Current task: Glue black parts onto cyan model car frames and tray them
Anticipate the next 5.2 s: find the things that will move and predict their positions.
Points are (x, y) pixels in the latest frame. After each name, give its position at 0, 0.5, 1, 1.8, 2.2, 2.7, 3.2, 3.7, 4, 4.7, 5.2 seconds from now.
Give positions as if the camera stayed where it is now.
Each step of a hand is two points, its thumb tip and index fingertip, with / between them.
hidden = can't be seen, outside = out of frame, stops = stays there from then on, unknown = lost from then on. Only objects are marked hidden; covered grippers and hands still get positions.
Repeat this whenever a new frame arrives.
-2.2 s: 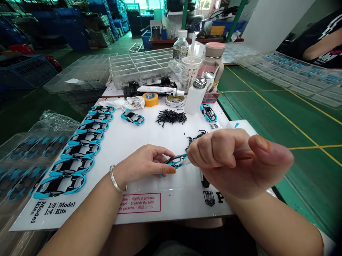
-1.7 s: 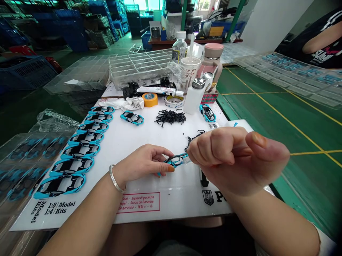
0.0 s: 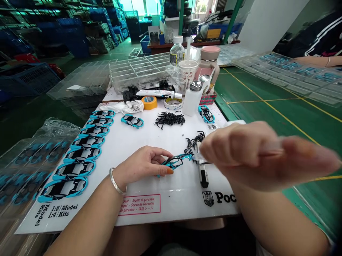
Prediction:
cyan model car frame: (174, 163) (183, 157) (188, 159) (188, 160) (188, 160) (188, 161) (187, 159) (187, 159) (187, 159) (166, 142) (126, 120)
glue syringe with blue tip: (262, 148) (244, 139) (240, 144) (240, 145) (240, 145) (239, 145) (241, 144) (242, 143) (241, 144) (266, 118) (267, 112)
left hand: (174, 171)/(176, 158) (176, 160)/(178, 152) (177, 161)/(179, 162) (179, 161)/(180, 163) (179, 161)/(181, 162) (179, 162)/(180, 163) (177, 162)/(179, 160) (178, 161)/(179, 160) (178, 162)/(179, 159) (165, 153)/(157, 134) (121, 123)/(126, 125)

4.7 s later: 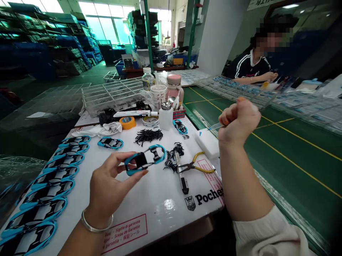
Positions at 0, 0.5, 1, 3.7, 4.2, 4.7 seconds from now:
cyan model car frame: (145, 159) (102, 145) (110, 146) hidden hidden (141, 168)
small black plastic part: hidden hidden hidden (135, 164) (136, 163) (151, 145)
left hand: (144, 170)/(135, 153) (98, 150)/(103, 150) (106, 149)/(109, 149) unknown
right hand: (237, 100)/(237, 111) (218, 107)/(230, 95) (171, 148)/(169, 149) (136, 164)/(139, 163) (138, 168)/(139, 164) (151, 148)/(152, 147)

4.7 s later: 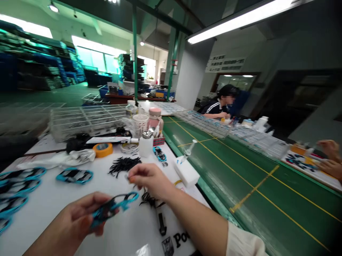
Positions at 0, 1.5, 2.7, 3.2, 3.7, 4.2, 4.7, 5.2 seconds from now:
cyan model car frame: (114, 207) (114, 201) (114, 202) (115, 202) (109, 206) (114, 194) (112, 194) (111, 195)
small black plastic part: (128, 178) (118, 197) (117, 198) (117, 200) (111, 202) hidden hidden hidden
left hand: (95, 208)/(110, 202) (113, 197)/(111, 202) (113, 198)/(110, 203) (114, 199)/(111, 202) (110, 197)/(112, 202) (106, 195)/(107, 193) (110, 197)/(109, 190) (113, 200)/(110, 189)
right hand: (128, 181)/(130, 179) (124, 194)/(123, 199) (122, 199)/(121, 203) (121, 200)/(116, 204) (116, 204)/(113, 208) (119, 201)/(113, 184) (117, 194)/(116, 180) (114, 199)/(114, 190)

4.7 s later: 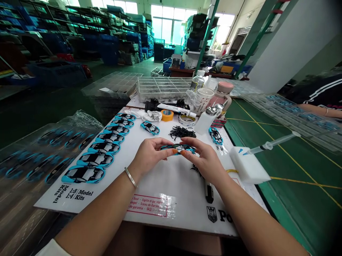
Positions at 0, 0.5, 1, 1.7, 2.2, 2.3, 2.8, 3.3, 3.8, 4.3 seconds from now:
cyan model car frame: (178, 149) (177, 149) (160, 130) (155, 124) (167, 140) (168, 143) (181, 151) (184, 154) stops
small black plastic part: hidden hidden hidden hidden hidden (187, 132) (187, 146) (186, 149) stops
left hand: (179, 150)/(175, 145) (180, 153)/(176, 145) (160, 134)/(160, 131) (156, 135)/(157, 129) (167, 145)/(161, 131) (168, 146)/(165, 132) (171, 150)/(180, 142) (174, 153)/(183, 146) stops
right hand: (182, 151)/(181, 140) (180, 153)/(178, 146) (202, 137)/(200, 129) (179, 137)/(175, 137) (189, 134)/(185, 134) (194, 132)/(190, 133) (192, 147)/(190, 150) (191, 149)/(189, 151) stops

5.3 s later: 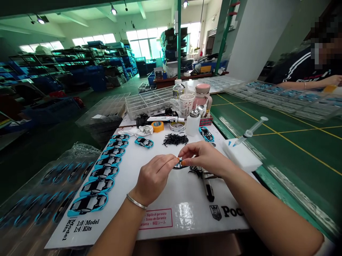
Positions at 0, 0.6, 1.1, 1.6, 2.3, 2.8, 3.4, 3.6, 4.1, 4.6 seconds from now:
cyan model car frame: (179, 164) (179, 166) (181, 165) (180, 166) (178, 166) (178, 165) (173, 157) (171, 154) (169, 161) (169, 162)
left hand: (170, 166)/(179, 160) (169, 167)/(177, 162) (169, 165)/(177, 162) (170, 166)/(178, 162) (169, 166)/(177, 161) (169, 165)/(178, 161) (174, 167)/(169, 153) (168, 159)/(170, 158) (169, 159)/(173, 165) (168, 160)/(173, 166)
right hand: (182, 163)/(180, 158) (178, 163)/(182, 164) (186, 152)/(186, 154) (182, 163)/(182, 162) (182, 162)/(183, 163) (182, 162)/(183, 162) (189, 147)/(188, 149) (187, 148)/(185, 146) (177, 159)/(173, 160) (178, 157)/(172, 161)

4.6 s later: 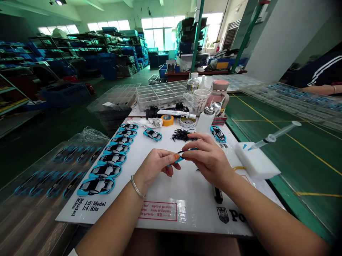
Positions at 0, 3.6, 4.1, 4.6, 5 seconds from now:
cyan model car frame: (153, 134) (153, 135) (173, 155) (180, 162) (182, 161)
glue syringe with blue tip: (271, 138) hidden hidden (270, 123) (225, 129)
left hand: (179, 155)/(182, 162) (159, 133)/(157, 131) (171, 145)/(184, 146) (187, 170)/(189, 164) (187, 169)/(186, 156)

